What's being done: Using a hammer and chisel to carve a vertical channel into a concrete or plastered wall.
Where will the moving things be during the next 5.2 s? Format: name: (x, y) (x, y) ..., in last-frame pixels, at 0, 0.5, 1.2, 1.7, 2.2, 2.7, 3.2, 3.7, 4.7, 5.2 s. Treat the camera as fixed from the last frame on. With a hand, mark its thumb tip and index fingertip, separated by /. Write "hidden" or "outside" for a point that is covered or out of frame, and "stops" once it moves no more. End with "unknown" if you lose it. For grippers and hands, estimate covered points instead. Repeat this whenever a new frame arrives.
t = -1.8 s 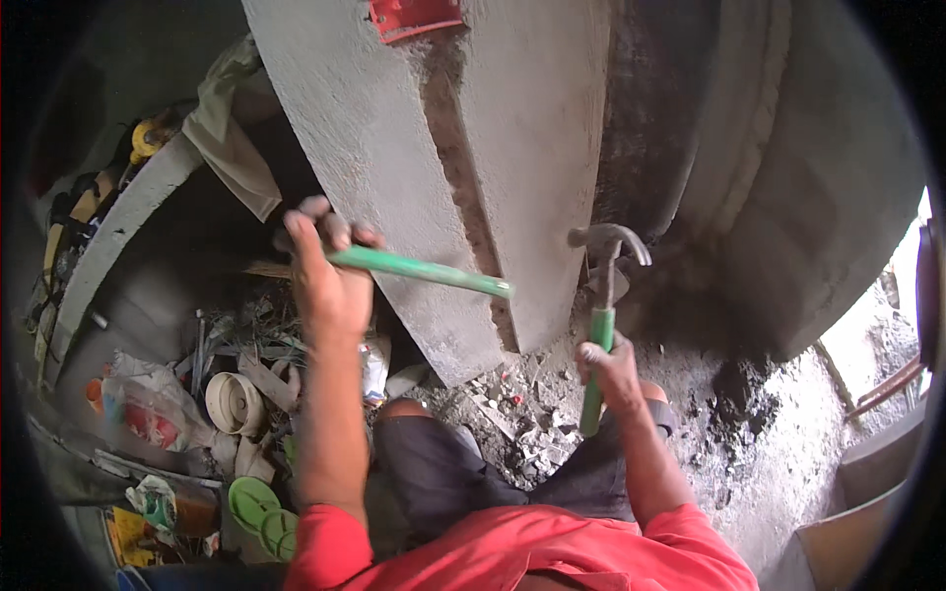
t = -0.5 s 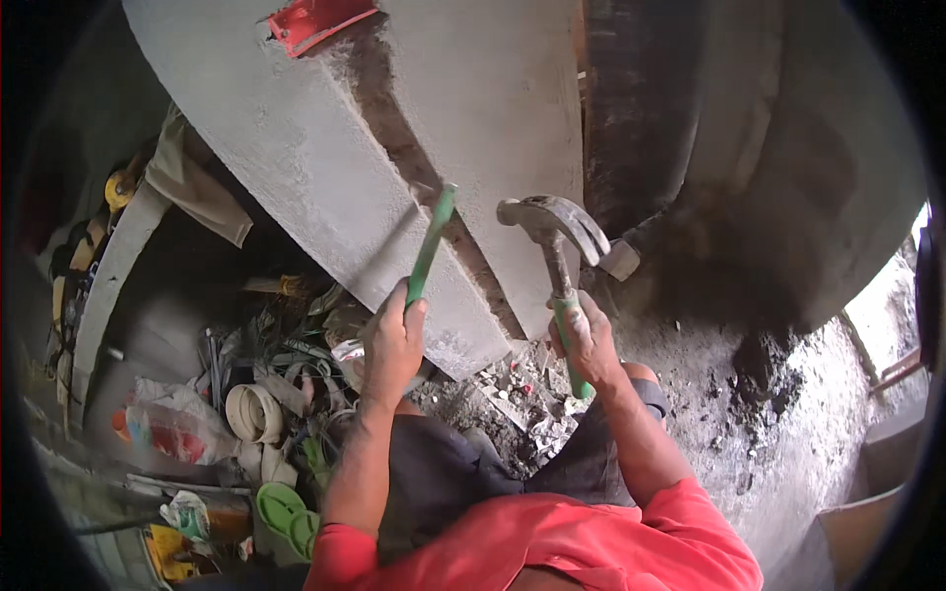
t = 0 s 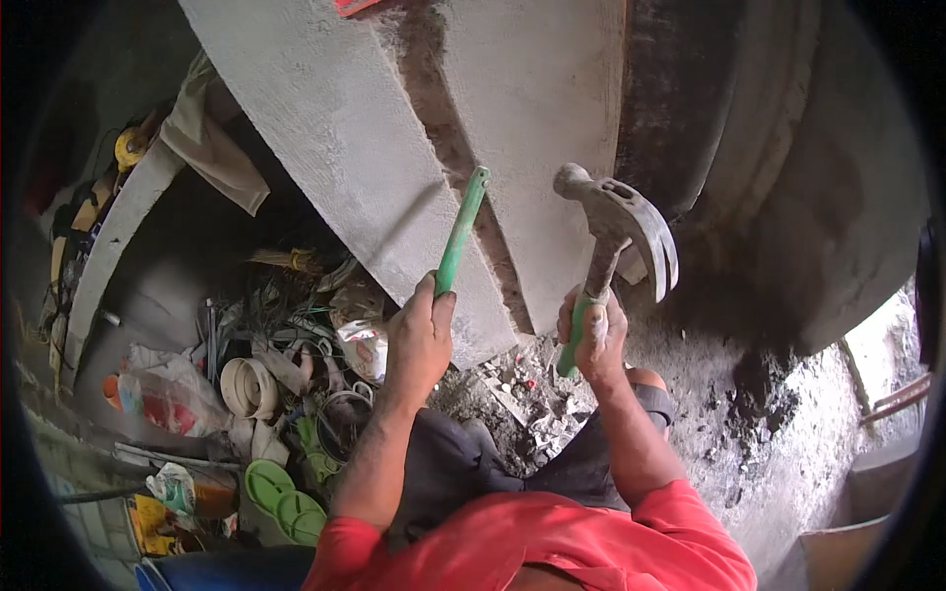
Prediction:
claw hammer with green handle: (599, 273) (570, 242) (562, 218) (622, 254) (590, 255) (550, 238) (614, 260) (557, 240) (609, 284) (619, 289)
green pipe-handled chisel: (452, 256) (446, 241) (408, 247) (456, 234) (467, 249) (461, 234) (473, 247) (469, 243) (487, 265) (477, 258)
left hand: (448, 293)/(436, 273) (441, 280)/(443, 287) (403, 270)/(421, 263) (451, 250)/(449, 262) (459, 269)/(449, 272) (452, 251)/(452, 263) (466, 265)/(463, 277) (464, 264)/(462, 277) (482, 282)/(473, 295) (473, 275)/(469, 287)
right hand: (595, 300)/(568, 297) (543, 259)/(552, 262) (550, 238)/(564, 240) (601, 281)/(605, 277) (559, 269)/(571, 256) (549, 268)/(565, 252) (586, 298)/(595, 281) (539, 261)/(552, 255) (567, 308)/(573, 297) (603, 280)/(590, 297)

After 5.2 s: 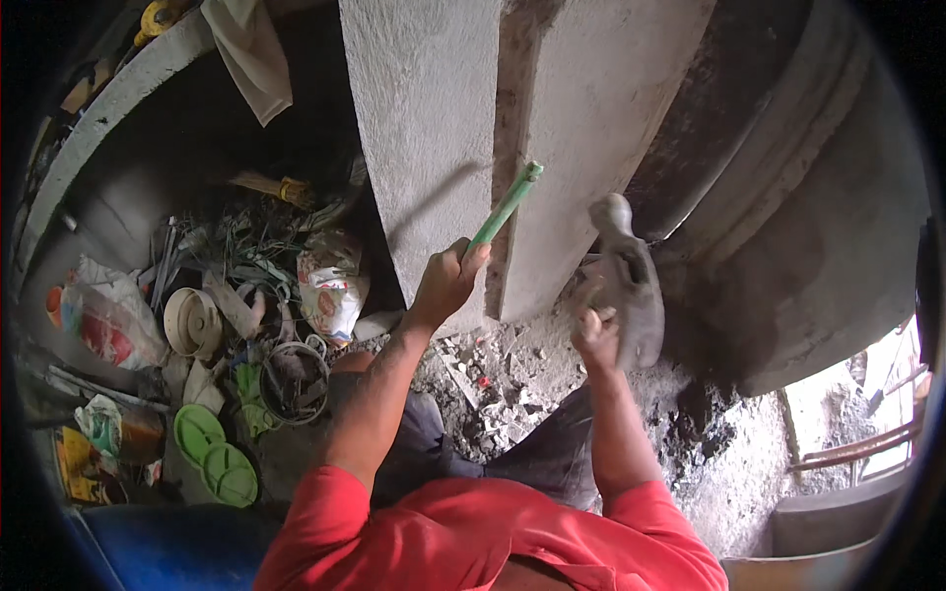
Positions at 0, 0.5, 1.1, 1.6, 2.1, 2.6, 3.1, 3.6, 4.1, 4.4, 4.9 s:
claw hammer with green handle: (621, 288) (615, 281) (562, 267) (556, 282) (523, 265) (540, 276) (602, 279) (548, 259) (589, 249) (641, 225) (578, 186)
green pipe-handled chisel: (491, 228) (493, 246) (471, 233) (473, 235) (455, 237) (450, 239) (475, 230) (472, 226) (443, 208) (459, 184) (459, 175)
left hand: (486, 243)/(472, 255) (482, 268)/(464, 282) (469, 258)/(448, 274) (467, 257)/(448, 268) (451, 253)/(434, 262) (448, 252)/(428, 258) (469, 252)/(444, 263) (471, 244)/(448, 261) (442, 216)/(434, 239) (450, 205)/(428, 210) (452, 190)/(427, 193)
right hand: (609, 276)/(591, 290) (578, 294)/(581, 270) (541, 282)/(537, 287) (526, 292)/(532, 299) (512, 276)/(522, 269) (520, 280)/(532, 277) (583, 289)/(573, 294) (536, 259)/(531, 272) (570, 257)/(573, 256) (621, 235)/(626, 232) (571, 198)/(584, 203)

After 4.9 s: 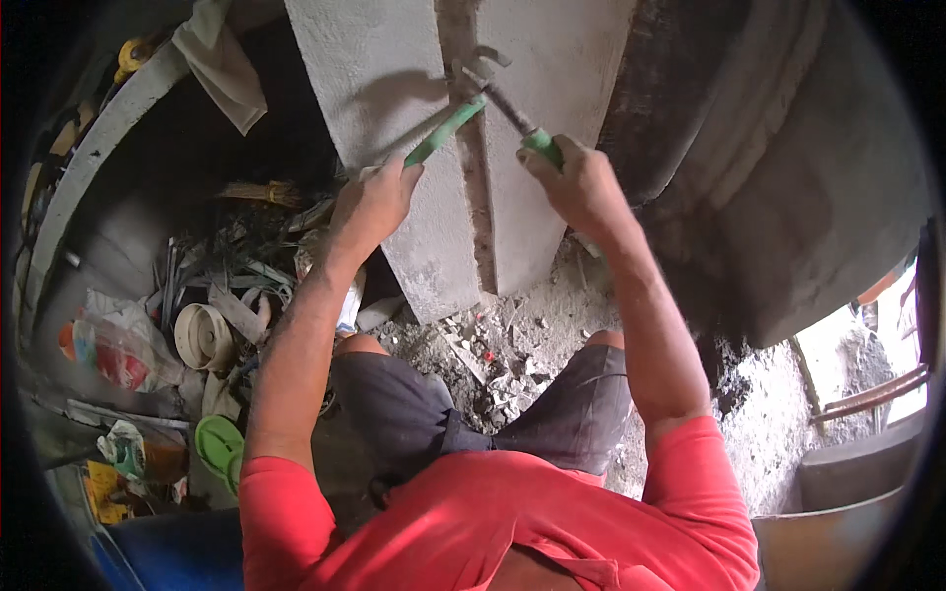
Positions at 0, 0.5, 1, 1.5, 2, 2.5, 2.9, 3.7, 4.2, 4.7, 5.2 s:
claw hammer with green handle: (535, 139) (560, 101) (572, 98) (558, 98) (541, 113) (553, 121) (551, 136) (572, 81) (561, 56) (562, 97) (550, 74)
green pipe-handled chisel: (424, 148) (422, 146) (433, 166) (421, 148) (437, 139) (438, 139) (439, 138) (432, 145) (430, 140) (431, 149) (434, 150)
left hand: (418, 162)/(398, 170) (411, 163)/(393, 164) (425, 187)/(408, 186) (416, 165)/(399, 173) (431, 151)/(414, 169) (438, 144)/(421, 166) (443, 145)/(426, 164) (435, 157)/(419, 169) (436, 143)/(417, 177) (437, 162)/(417, 178) (449, 155)/(431, 182)
right hand: (528, 150)/(545, 155) (546, 110)/(560, 124) (552, 106)/(563, 115) (542, 111)/(562, 122) (531, 116)/(560, 128) (540, 124)/(566, 135) (540, 144)/(566, 137) (552, 91)/(568, 121) (532, 67)/(559, 105) (543, 98)/(557, 117) (535, 74)/(553, 101)

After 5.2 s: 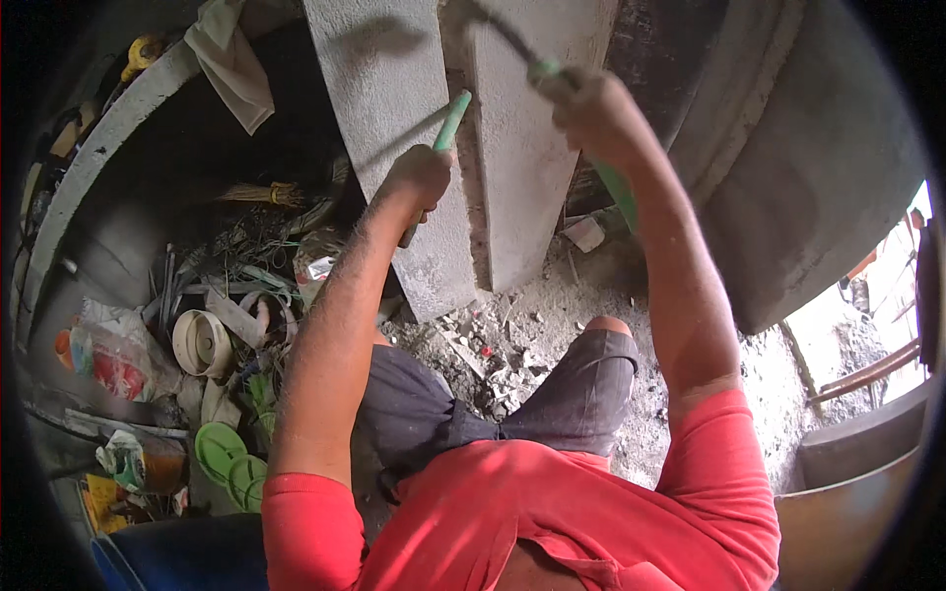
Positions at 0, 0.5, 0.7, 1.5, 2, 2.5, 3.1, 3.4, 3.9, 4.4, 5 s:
claw hammer with green handle: (547, 74) (559, 53) (574, 64) (588, 34) (568, 122) (578, 108) (531, 186) (580, 156) (598, 162) (588, 154) (622, 155)
green pipe-handled chisel: (440, 145) (438, 141) (448, 136) (439, 141) (468, 254) (437, 157) (437, 210) (431, 168) (421, 150) (421, 144) (398, 144)
left hand: (454, 149)/(437, 174) (449, 142)/(437, 170) (463, 140)/(448, 168) (455, 144)/(441, 167) (471, 269)/(459, 273) (438, 168)/(423, 191) (444, 214)/(424, 224) (432, 185)/(416, 202) (422, 162)/(395, 168) (418, 156)/(390, 158) (405, 158)/(389, 186)
right hand: (534, 74)/(550, 98) (545, 49)/(559, 75) (546, 64)/(562, 67) (553, 0)/(564, 37) (552, 121)/(571, 140) (563, 117)/(576, 135) (525, 187)/(550, 188) (561, 158)/(573, 175) (580, 163)/(582, 178) (567, 147)/(566, 161) (600, 145)/(590, 160)

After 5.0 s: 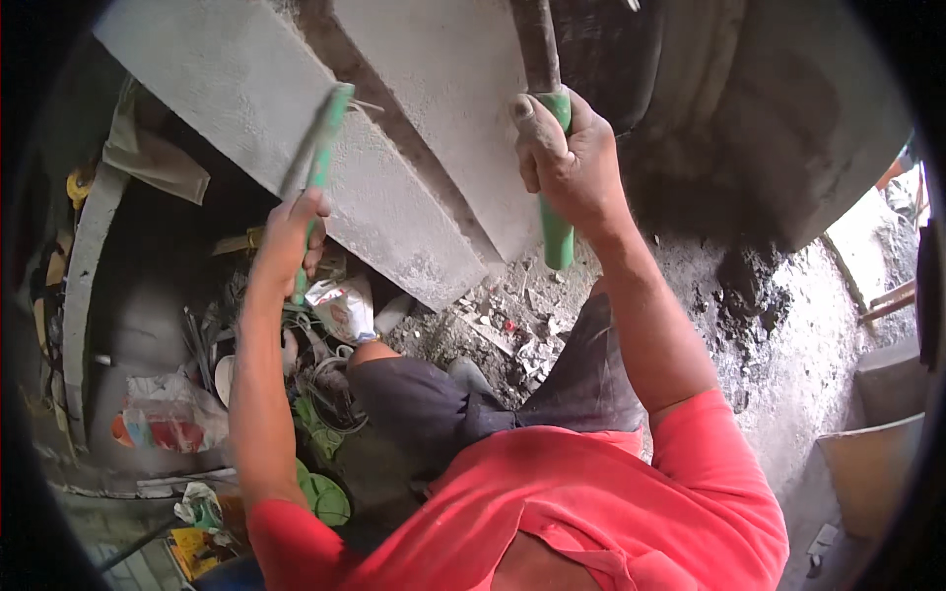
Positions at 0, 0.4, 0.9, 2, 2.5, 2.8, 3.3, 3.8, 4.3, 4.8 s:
claw hammer with green handle: (550, 103) (527, 157) (476, 194) (449, 96) (493, 109) (471, 139) (468, 140) (564, 186) (549, 217) (499, 192)
green pipe-handled chisel: (316, 174) (347, 168) (353, 179) (383, 180) (387, 182) (393, 185) (392, 189) (425, 206) stops
left hand: (325, 188)/(326, 216) (345, 185)/(322, 188) (353, 190)/(327, 193) (389, 197)/(386, 214) (393, 197)/(389, 212) (400, 198)/(395, 212) (398, 197)/(403, 219) (429, 221)/(416, 230) (429, 224)/(416, 235) (423, 215)/(410, 227)
right hand: (509, 103)/(516, 120) (496, 155)/(507, 171) (473, 188)/(483, 189) (414, 124)/(452, 102) (463, 134)/(493, 118) (456, 152)/(486, 132) (452, 155)/(484, 139) (540, 196)/(559, 194) (533, 239)/(537, 217) (485, 205)/(502, 191)

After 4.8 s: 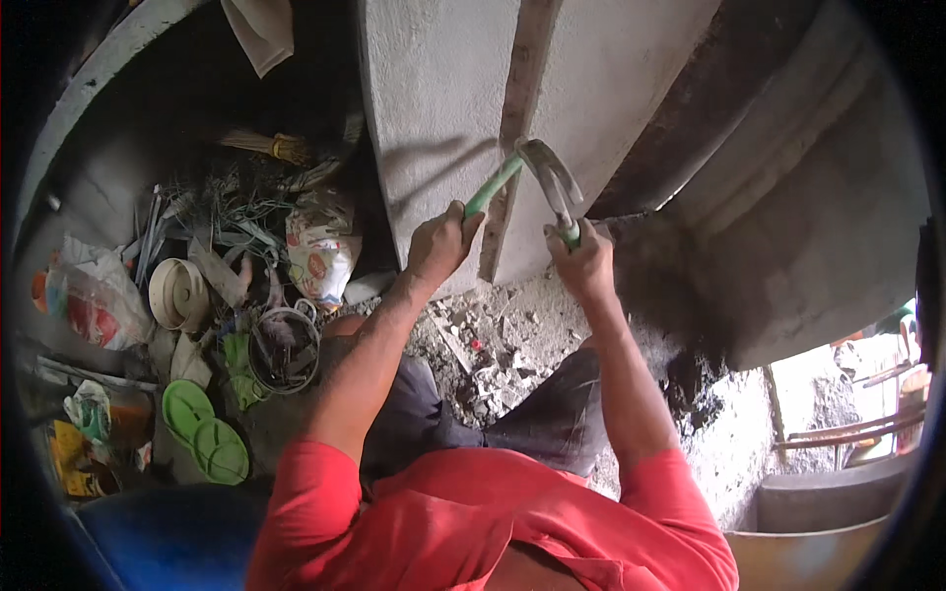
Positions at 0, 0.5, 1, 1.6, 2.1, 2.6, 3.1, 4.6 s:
claw hammer with green handle: (566, 226) (606, 271) (625, 330) (612, 332) (656, 189) (611, 193) (578, 284) (585, 265)
green pipe-handled chisel: (479, 199) (491, 233) (446, 176) (461, 172) (470, 164) (480, 177) (474, 199) (481, 168)
left hand: (482, 210)/(460, 215) (497, 259)/(483, 254) (459, 189)/(444, 206) (464, 185)/(447, 204) (468, 182)/(444, 186) (480, 199)/(455, 202) (473, 214)/(451, 217) (485, 181)/(459, 186)
right hand: (550, 231)/(567, 226) (590, 270)/(599, 274) (633, 308)/(619, 323) (608, 313)/(600, 330) (645, 184)/(639, 199) (589, 192)/(600, 194) (560, 294)/(579, 278) (560, 271)/(573, 262)

